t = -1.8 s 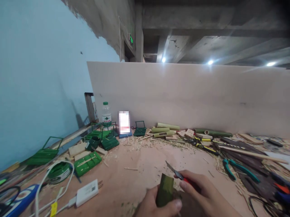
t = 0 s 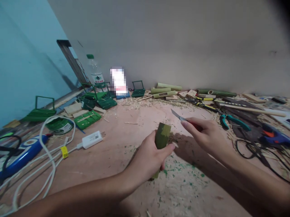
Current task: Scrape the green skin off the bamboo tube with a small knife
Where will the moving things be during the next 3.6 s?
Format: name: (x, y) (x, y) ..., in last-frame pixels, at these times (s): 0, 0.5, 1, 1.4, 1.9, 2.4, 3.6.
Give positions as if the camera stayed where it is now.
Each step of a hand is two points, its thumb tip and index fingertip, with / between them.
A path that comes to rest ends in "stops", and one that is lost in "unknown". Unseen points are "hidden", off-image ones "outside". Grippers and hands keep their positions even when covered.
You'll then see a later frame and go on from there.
small red-handled knife: (185, 122) (175, 141) (175, 137) (185, 122) (176, 136) (174, 140) (177, 136)
right hand: (181, 122)/(185, 133) (171, 143)/(175, 150) (172, 140)/(178, 148) (180, 122)/(187, 134) (174, 138)/(178, 145) (171, 143)/(179, 153) (175, 138)/(180, 148)

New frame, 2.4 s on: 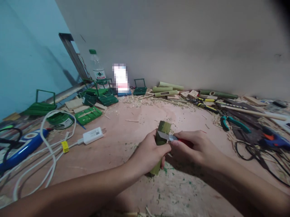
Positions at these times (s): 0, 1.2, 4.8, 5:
small red-handled knife: (175, 139) (179, 135) hidden (182, 124)
left hand: (171, 146)/(169, 140) (176, 143)/(169, 137) stops
right hand: (172, 141)/(180, 152) (176, 137)/(181, 147) unknown

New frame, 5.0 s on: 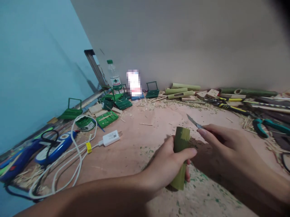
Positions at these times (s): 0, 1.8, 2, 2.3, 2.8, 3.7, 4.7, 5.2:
green bamboo tube: (180, 159) hidden hidden hidden hidden (173, 157) (177, 162) (176, 162)
small red-handled knife: (203, 128) hidden hidden hidden (204, 126) (202, 135) (198, 147) (197, 149)

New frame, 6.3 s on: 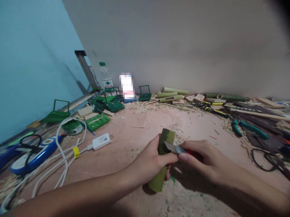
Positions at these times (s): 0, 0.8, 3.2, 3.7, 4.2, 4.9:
green bamboo tube: (162, 160) (162, 161) hidden hidden (156, 154) (165, 158)
small red-handled knife: (184, 151) (183, 152) (194, 125) (193, 127) (199, 122) (188, 145)
right hand: (179, 154)/(183, 164) (178, 154)/(185, 165) (190, 125)/(196, 138) (189, 127)/(196, 139) (195, 123)/(194, 134) (185, 149)/(190, 156)

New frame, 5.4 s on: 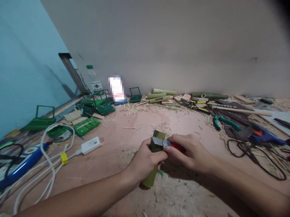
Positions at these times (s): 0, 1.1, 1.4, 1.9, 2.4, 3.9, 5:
small red-handled knife: (169, 145) (169, 146) (169, 146) (169, 146) (169, 146) (167, 150) (177, 130)
right hand: (166, 148)/(173, 154) (166, 151)/(172, 155) (166, 151)/(172, 154) (166, 150)/(172, 155) (166, 151)/(171, 154) (165, 154)/(174, 161) (174, 132)/(184, 144)

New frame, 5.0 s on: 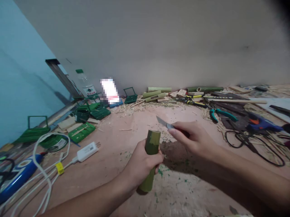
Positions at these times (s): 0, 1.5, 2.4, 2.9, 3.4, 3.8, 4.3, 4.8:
green bamboo tube: (150, 162) (149, 161) (154, 166) (151, 157) (149, 157) (149, 157) stops
small red-handled knife: (172, 127) (170, 126) (168, 132) (165, 141) (163, 146) (162, 145) (166, 136) (163, 145)
left hand: (164, 158)/(160, 155) (165, 159)/(161, 156) (166, 167)/(165, 162) (163, 155)/(162, 146) (165, 153)/(161, 147) (161, 157)/(158, 152) (163, 153)/(158, 149) (161, 154)/(158, 149)
right hand: (168, 130)/(180, 141) (168, 129)/(179, 139) (164, 136)/(175, 146) (162, 145)/(171, 154) (160, 150)/(169, 159) (159, 149)/(170, 157) (163, 140)/(173, 149) (161, 149)/(170, 158)

